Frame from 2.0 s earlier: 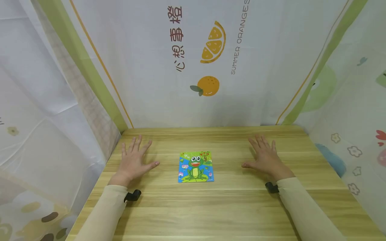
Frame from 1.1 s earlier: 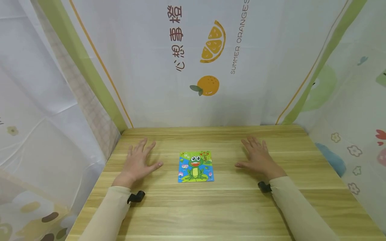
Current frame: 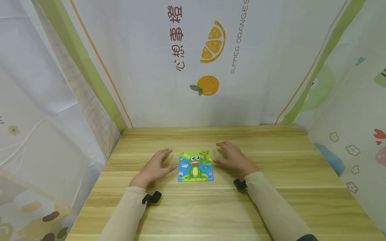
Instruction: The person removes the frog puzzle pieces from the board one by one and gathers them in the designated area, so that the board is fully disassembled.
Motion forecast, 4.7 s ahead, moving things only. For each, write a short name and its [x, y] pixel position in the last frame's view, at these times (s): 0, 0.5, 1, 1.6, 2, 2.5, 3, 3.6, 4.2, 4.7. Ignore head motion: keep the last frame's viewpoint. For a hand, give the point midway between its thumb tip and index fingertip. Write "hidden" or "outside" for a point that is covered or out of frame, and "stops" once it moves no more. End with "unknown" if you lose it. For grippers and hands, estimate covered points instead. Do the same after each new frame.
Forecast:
green and blue corner puzzle piece: [185, 156] [185, 156] [185, 156] [185, 156] [185, 156] [185, 156] [185, 156] [185, 156] [187, 156] [194, 154]
left hand: [171, 158] [177, 162] stops
right hand: [212, 153] [202, 155] [193, 158] [187, 158] [186, 158] [186, 158] [186, 158] [187, 155] [188, 154] [196, 152]

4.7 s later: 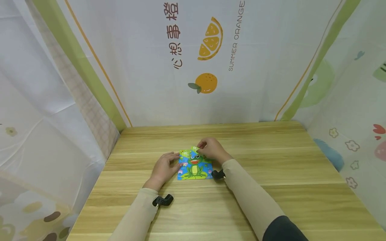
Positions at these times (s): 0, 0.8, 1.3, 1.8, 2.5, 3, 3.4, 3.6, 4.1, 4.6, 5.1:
green and blue corner puzzle piece: [194, 152] [209, 151] [216, 152] [219, 154] [220, 154] [220, 154] [219, 155] [219, 155] hidden hidden hidden
right hand: [195, 151] [210, 150] [217, 150] [220, 152] [220, 151] [221, 150] [219, 149] [216, 149] [208, 151] [200, 153] [196, 156]

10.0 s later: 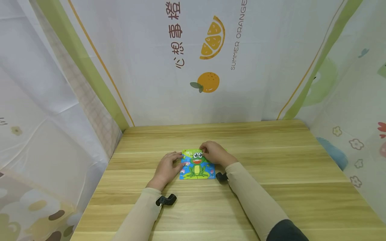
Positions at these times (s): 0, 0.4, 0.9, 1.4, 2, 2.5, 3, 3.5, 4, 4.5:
frog eyes puzzle piece: [198, 154] [200, 153] [207, 152] [215, 151] [228, 149] [235, 151] stops
right hand: [198, 152] [201, 152] [208, 150] [216, 150] [229, 147] [237, 150] [238, 152] [238, 152] [236, 145] [227, 144]

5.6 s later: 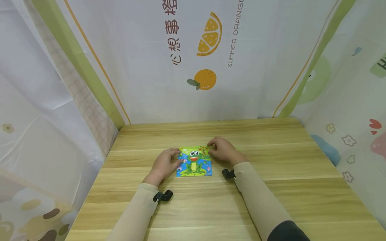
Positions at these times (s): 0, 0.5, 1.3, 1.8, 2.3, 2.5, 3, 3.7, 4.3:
left hand: [180, 157] [190, 159] [197, 162] stops

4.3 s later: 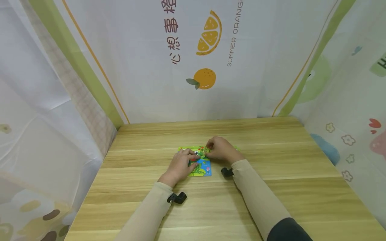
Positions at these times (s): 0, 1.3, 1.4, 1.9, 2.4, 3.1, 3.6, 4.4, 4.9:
green corner puzzle piece with reeds: [205, 151] [229, 145] [231, 145] [243, 146] [246, 150] [246, 150] [247, 150] [245, 150] hidden
left hand: [197, 162] [197, 162] [197, 162] [197, 161] [197, 161] [197, 161] [197, 161] [194, 159] [184, 159]
right hand: [203, 152] [228, 146] [230, 145] [241, 147] [246, 150] [247, 149] [248, 149] [244, 144] [234, 145]

